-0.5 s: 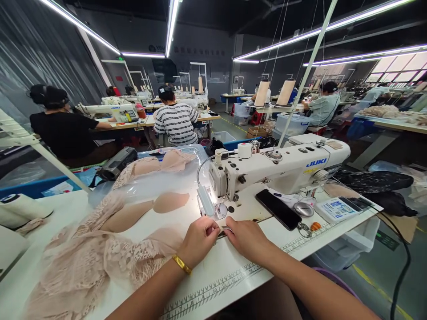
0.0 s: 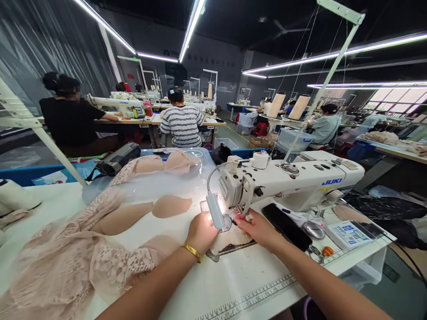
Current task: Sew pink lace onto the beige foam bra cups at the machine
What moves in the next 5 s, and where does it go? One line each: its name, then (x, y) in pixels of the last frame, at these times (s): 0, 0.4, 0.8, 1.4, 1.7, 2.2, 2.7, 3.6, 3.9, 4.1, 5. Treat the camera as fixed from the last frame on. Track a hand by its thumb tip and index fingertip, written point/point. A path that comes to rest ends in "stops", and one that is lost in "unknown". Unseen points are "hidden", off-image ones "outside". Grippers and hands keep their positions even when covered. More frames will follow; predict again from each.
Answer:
right hand: (236, 219)/(236, 218) (223, 217)/(228, 221) stops

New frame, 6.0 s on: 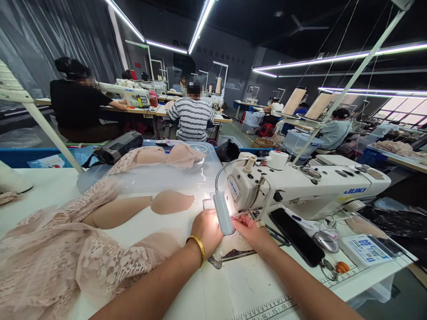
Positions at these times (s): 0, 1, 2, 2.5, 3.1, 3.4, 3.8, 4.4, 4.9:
right hand: (230, 220)/(234, 221) (229, 221)/(233, 224) (231, 221)/(235, 224) (231, 221)/(236, 225) (231, 220)/(236, 225) (231, 220)/(236, 225) (231, 219)/(239, 226) (231, 219)/(238, 224) (232, 219)/(242, 226)

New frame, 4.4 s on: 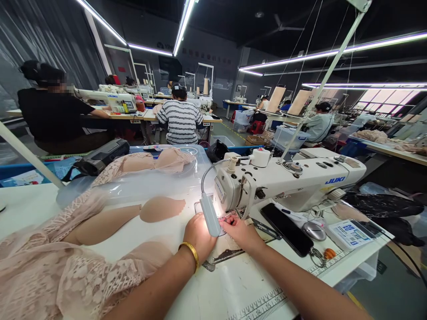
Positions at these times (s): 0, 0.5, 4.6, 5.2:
empty metal bobbin: hidden hidden (295, 304) (308, 162)
right hand: (222, 221)/(230, 225) (223, 220)/(233, 226) outside/(271, 284) (324, 168)/(321, 166)

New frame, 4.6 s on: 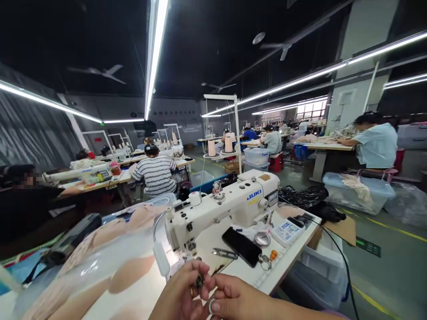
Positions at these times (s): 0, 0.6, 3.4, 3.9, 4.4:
empty metal bobbin: (213, 307) (223, 196) hidden hidden (219, 189)
right hand: (210, 314)/(206, 301) (232, 197)/(229, 197) unknown

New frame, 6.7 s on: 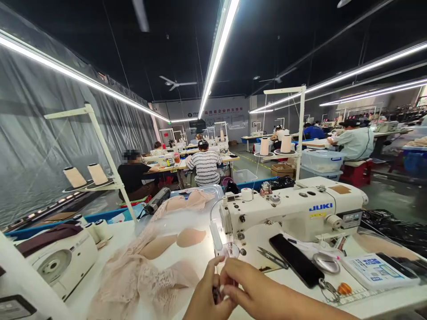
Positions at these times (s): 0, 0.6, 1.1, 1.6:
metal bobbin case: (217, 294) (210, 287) (218, 289) (218, 295)
left hand: (237, 293)/(226, 259) (213, 289)/(212, 276) (222, 291)/(221, 286) (221, 293)/(220, 290)
right hand: (227, 287)/(227, 286) (215, 285)/(219, 294) (220, 286)/(224, 290) (227, 276)/(231, 285)

